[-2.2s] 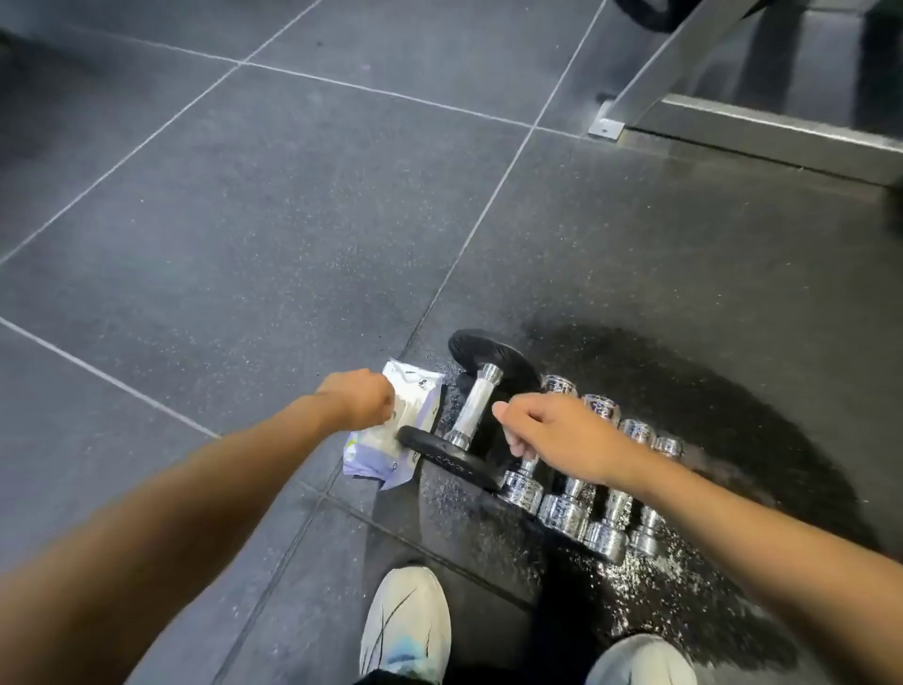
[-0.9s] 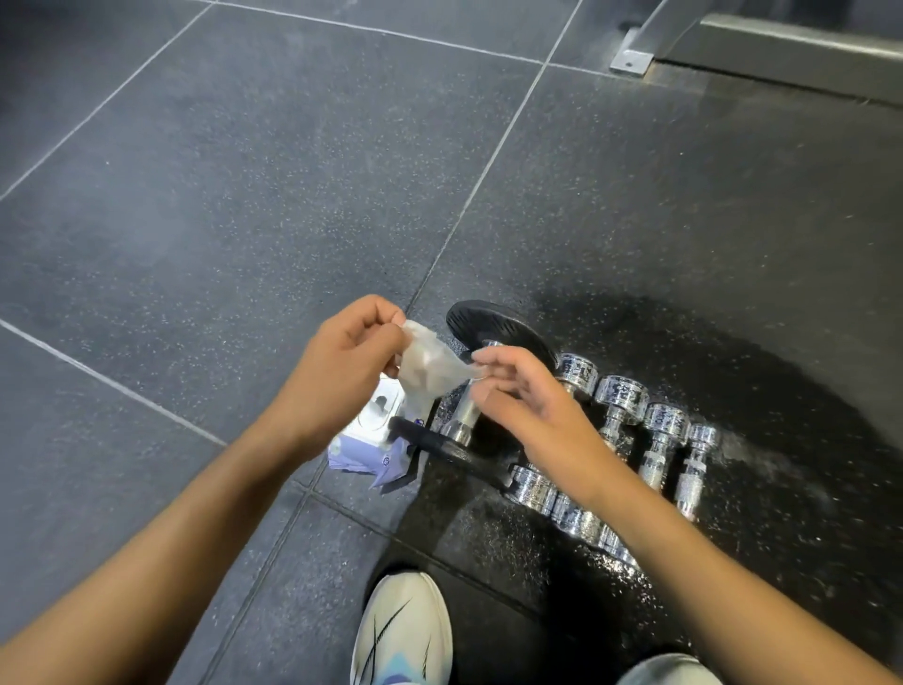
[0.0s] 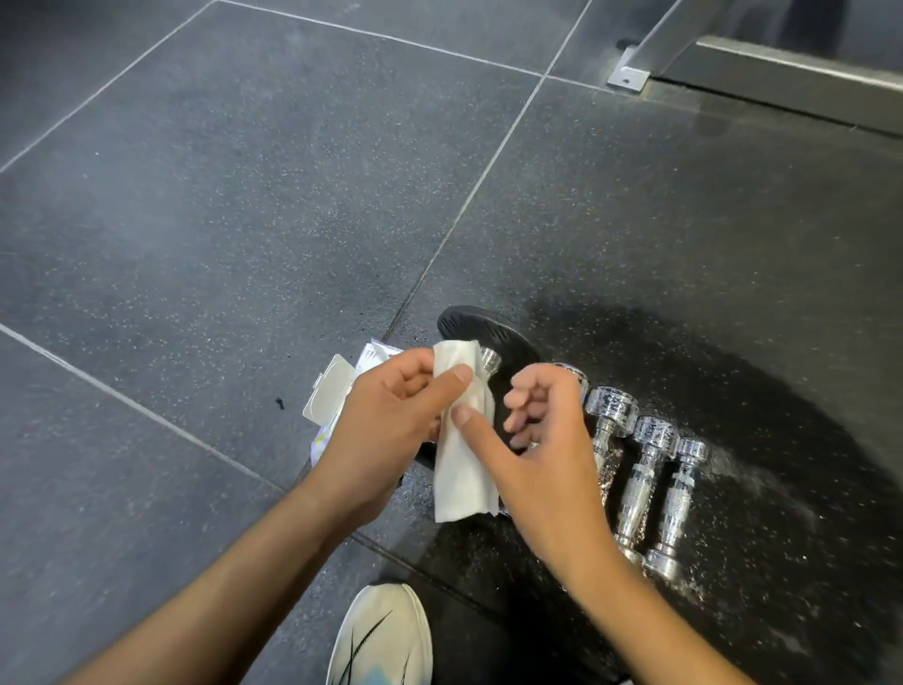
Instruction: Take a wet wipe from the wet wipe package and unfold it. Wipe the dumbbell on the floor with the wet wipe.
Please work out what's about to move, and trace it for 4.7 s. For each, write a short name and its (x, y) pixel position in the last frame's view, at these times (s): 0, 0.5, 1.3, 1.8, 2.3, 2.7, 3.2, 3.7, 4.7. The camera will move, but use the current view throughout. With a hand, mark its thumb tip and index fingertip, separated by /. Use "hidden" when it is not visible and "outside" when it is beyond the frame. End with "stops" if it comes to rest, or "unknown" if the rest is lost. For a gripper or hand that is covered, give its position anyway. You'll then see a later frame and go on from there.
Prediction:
white wet wipe: (463, 431) (467, 404) (472, 400) (468, 404) (453, 415) (466, 399) (467, 412) (487, 422) (461, 405)
left hand: (465, 376)/(474, 378) (425, 359)/(429, 359) (439, 417)/(420, 333) (424, 381)/(419, 317) (415, 368)/(417, 383) (424, 370)/(424, 393) stops
right hand: (468, 409)/(504, 394) (523, 389)/(519, 402) (538, 384)/(535, 381) (554, 396)/(545, 399) (487, 425)/(438, 389) (461, 417)/(455, 409) (503, 458)/(441, 420) (511, 395)/(482, 401) (511, 451)/(426, 427)

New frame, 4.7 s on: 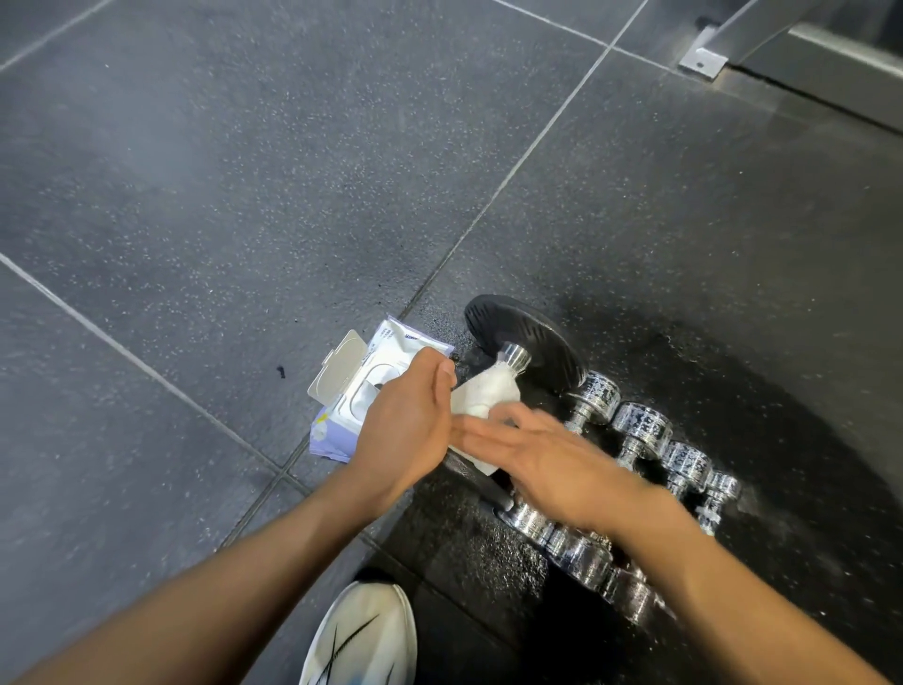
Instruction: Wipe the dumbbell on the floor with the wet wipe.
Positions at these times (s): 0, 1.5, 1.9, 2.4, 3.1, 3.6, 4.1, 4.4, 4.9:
white wet wipe: (483, 405) (477, 426) (472, 416) (474, 426) (487, 403) (483, 400) (480, 417) stops
right hand: (531, 463)/(442, 426) (488, 424)/(457, 419) (501, 401)/(476, 393) (492, 409)/(471, 395) (494, 445)/(457, 422) (498, 461)/(437, 423) (489, 447)/(481, 440) (480, 435)/(470, 433) (487, 422)/(485, 413)

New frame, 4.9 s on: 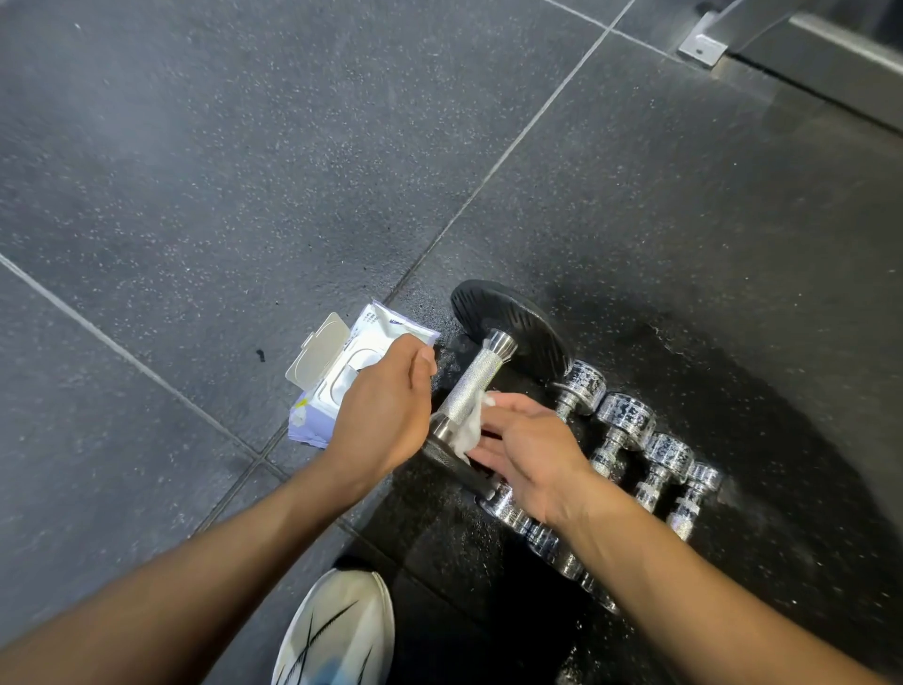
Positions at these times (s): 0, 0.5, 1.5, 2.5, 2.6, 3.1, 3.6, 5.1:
white wet wipe: (470, 410) (464, 392) (477, 376) (461, 386) (462, 391) (468, 419) (467, 374) (463, 384)
right hand: (472, 410)/(470, 401) (472, 395)/(460, 387) (504, 372)/(492, 365) (448, 344)/(443, 355) (440, 358)/(433, 364) (477, 420)/(467, 409) (478, 364)/(449, 348) (445, 430)/(428, 415)

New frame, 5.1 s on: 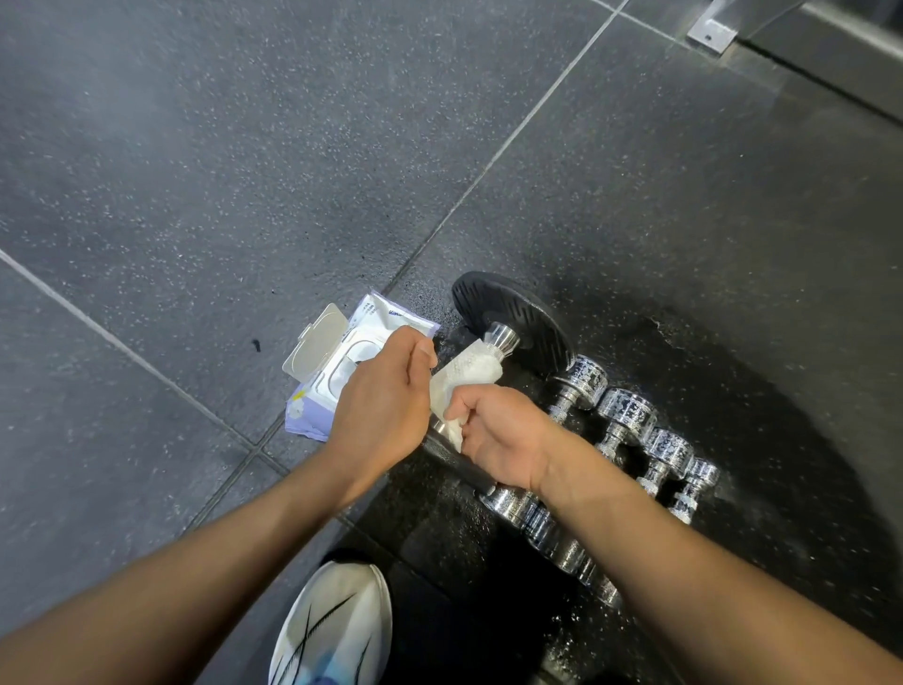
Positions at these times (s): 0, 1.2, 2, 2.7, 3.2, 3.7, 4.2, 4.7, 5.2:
white wet wipe: (464, 379) (466, 368) (483, 362) (480, 357) (500, 360) (491, 356) (488, 342) (456, 378) (475, 428)
right hand: (445, 425)/(428, 410) (449, 414)/(416, 398) (481, 391)/(471, 375) (500, 376)/(484, 358) (500, 394)/(488, 361) (494, 393)/(481, 355) (494, 393)/(477, 376) (483, 425)/(430, 401) (489, 439)/(456, 424)

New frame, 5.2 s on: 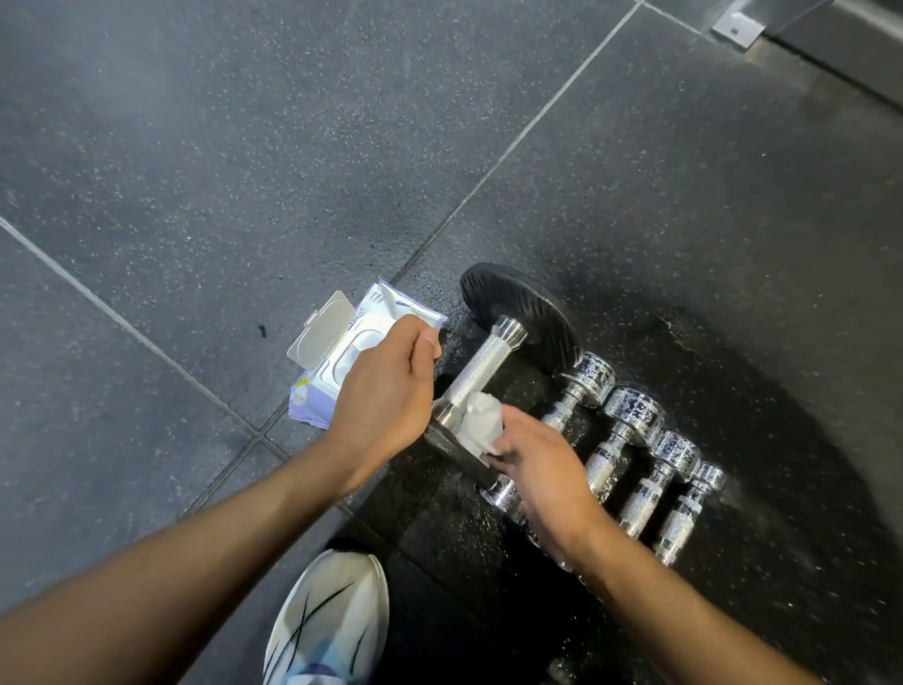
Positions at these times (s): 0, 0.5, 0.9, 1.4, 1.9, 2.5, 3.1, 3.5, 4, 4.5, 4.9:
white wet wipe: (480, 422) (462, 375) (507, 369) (479, 364) (467, 383) (469, 383) (469, 390) (483, 367) (468, 397) (482, 390) (471, 396)
right hand: (493, 434)/(460, 417) (470, 380)/(433, 371) (528, 361)/(510, 334) (546, 408)/(462, 368) (510, 431)/(442, 391) (506, 433)/(448, 388) (523, 441)/(445, 392) (544, 419)/(469, 353) (532, 441)/(450, 385) (544, 459)/(474, 402) (563, 451)/(473, 399)

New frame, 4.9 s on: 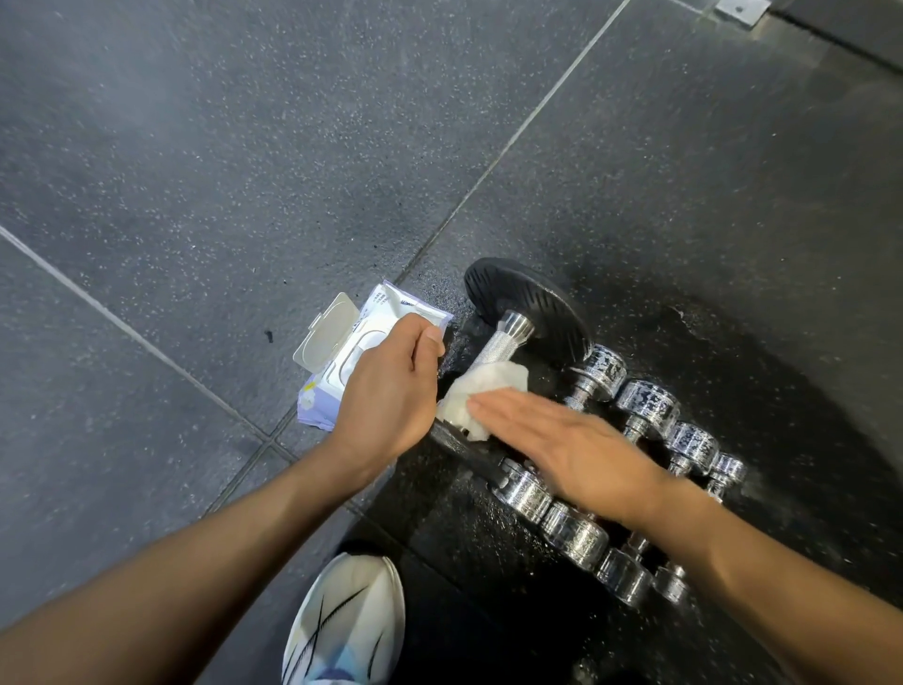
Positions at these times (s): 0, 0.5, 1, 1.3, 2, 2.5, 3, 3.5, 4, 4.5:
white wet wipe: (480, 394) (502, 360) (466, 386) (460, 417) (513, 405) (493, 383) (517, 362) (501, 373) (504, 374) (500, 394)
right hand: (576, 447)/(481, 398) (569, 427)/(506, 356) (491, 422)/(438, 397) (481, 409)/(436, 392) (515, 433)/(499, 371) (484, 405)/(466, 384) (521, 381)/(507, 360) (510, 398)/(501, 333) (512, 426)/(501, 335) (522, 434)/(488, 346)

